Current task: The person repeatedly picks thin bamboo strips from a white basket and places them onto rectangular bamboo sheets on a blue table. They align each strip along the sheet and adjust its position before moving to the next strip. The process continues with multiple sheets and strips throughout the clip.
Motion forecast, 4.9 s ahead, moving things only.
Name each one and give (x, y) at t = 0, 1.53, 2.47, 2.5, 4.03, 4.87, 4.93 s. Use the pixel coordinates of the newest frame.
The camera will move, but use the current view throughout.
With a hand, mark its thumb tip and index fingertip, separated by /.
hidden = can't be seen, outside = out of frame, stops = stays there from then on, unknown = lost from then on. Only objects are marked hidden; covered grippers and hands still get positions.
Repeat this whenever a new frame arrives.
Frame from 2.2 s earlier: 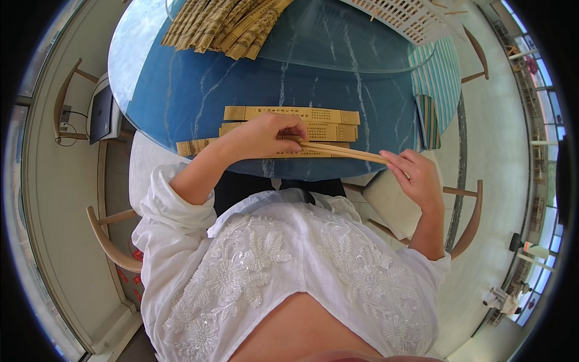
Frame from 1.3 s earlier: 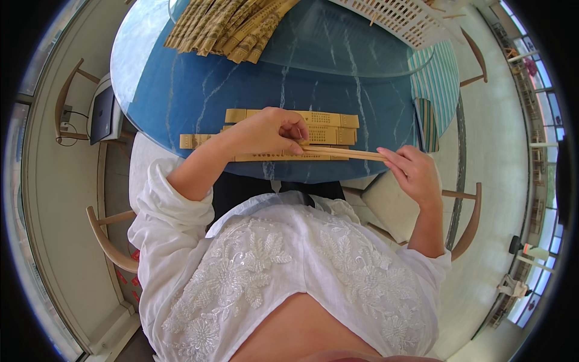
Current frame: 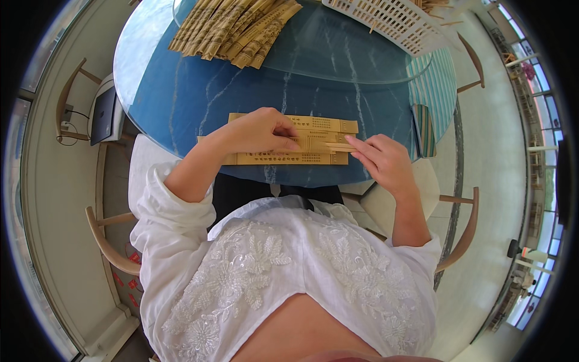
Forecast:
printed tan paper chopstick sleeve: (264, 142) (277, 147) (318, 136) (317, 136) (214, 22) (222, 21) (222, 21)
pair of bamboo chopsticks: (333, 147) (331, 130) hidden hidden hidden hidden hidden
left hand: (293, 148)/(294, 138) (296, 142)/(298, 140) (246, 143)/(252, 137) (246, 145)/(252, 138) (186, 58)/(187, 60) (195, 72)/(196, 82) (196, 72)/(196, 82)
right hand: (357, 153)/(351, 136) (328, 144)/(333, 125) (395, 129)/(395, 121) (395, 129)/(395, 121) (391, 109)/(393, 98) outside outside

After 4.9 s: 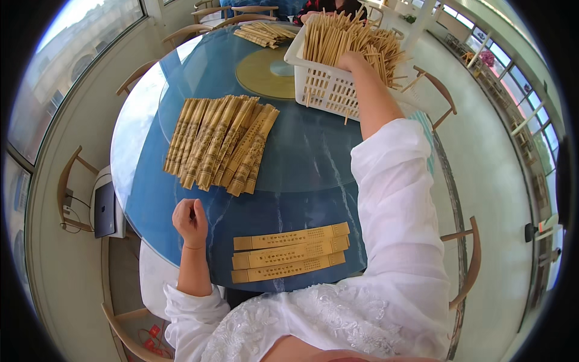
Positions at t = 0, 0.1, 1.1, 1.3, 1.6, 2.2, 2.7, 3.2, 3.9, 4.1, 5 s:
pair of bamboo chopsticks: hidden hidden (352, 32) (355, 15) (327, 88) (303, 219) (321, 225) (319, 279) (340, 278) (374, 251) (357, 235)
left hand: (193, 196)/(196, 205) (194, 197)/(196, 206) (198, 197)/(197, 209) (200, 194)/(199, 206) (213, 191)/(211, 196) (293, 276)/(297, 269) (301, 285)/(303, 279) (261, 272)/(262, 262) (283, 277)/(284, 272) (270, 265)/(268, 262) (236, 258)/(235, 252)
right hand: (328, 72)/(337, 68) (331, 73)/(339, 69) (340, 46)/(343, 52) (346, 20)/(348, 28) (324, 98)/(310, 96) (296, 245)/(287, 235) (311, 255)/(299, 248) (325, 283)/(321, 275) (356, 277)/(348, 269) (381, 262)/(380, 249) (368, 243)/(366, 231)

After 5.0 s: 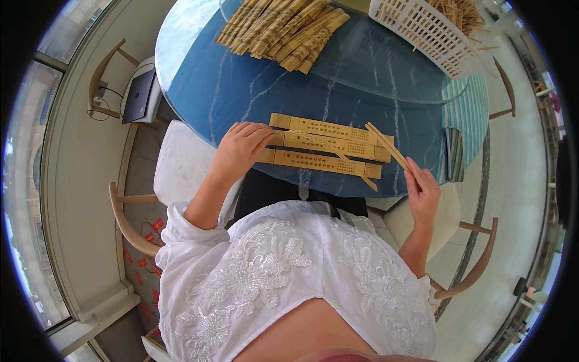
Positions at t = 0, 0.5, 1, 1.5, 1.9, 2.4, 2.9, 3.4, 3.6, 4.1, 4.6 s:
pair of bamboo chopsticks: (400, 158) (404, 155) (363, 149) (329, 141) (354, 137) (365, 124) (360, 124) (359, 122) (356, 120) (378, 133) (395, 160)
printed tan paper chopstick sleeve: (321, 147) (331, 113) (254, 121) (332, 125) (307, 140) (301, 154) (299, 152) (296, 148) (296, 144) (279, 136) (277, 132)
left hand: (268, 138)/(269, 130) (271, 128)/(272, 136) (271, 158)/(268, 156) (326, 167)/(326, 164) (327, 189)/(327, 182) (338, 167)/(351, 154) (346, 169)/(354, 163) (343, 168)/(348, 163) (343, 166)/(345, 160) (337, 144)/(336, 139) (332, 136)/(330, 130)
right hand: (408, 173)/(410, 157) (410, 172)/(414, 156) (372, 171)/(375, 154) (335, 175)/(342, 150) (356, 168)/(361, 145) (363, 163)/(367, 140) (360, 164)/(361, 142) (356, 161)/(356, 140) (354, 159)/(354, 139) (385, 153)/(387, 132) (399, 169)/(396, 151)

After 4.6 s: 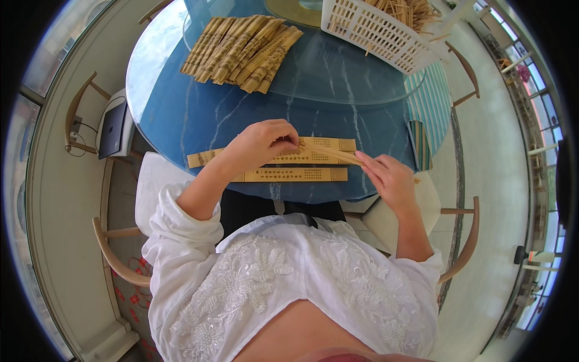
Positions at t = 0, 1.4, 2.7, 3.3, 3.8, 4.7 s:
pair of bamboo chopsticks: (358, 160) (335, 163) (333, 153) hidden hidden hidden
printed tan paper chopstick sleeve: (244, 152) (265, 159) (281, 163) (288, 163) (335, 145) (272, 55)
left hand: (295, 148)/(292, 143) (282, 165)/(282, 159) (294, 163)/(294, 160) (305, 164)/(306, 161) (273, 159)/(274, 161) (247, 85)/(252, 92)
right hand: (364, 168)/(358, 152) (338, 170)/(331, 150) (331, 161)/(340, 143) (338, 160)/(343, 149) (397, 141)/(400, 135) (383, 142)/(386, 133)

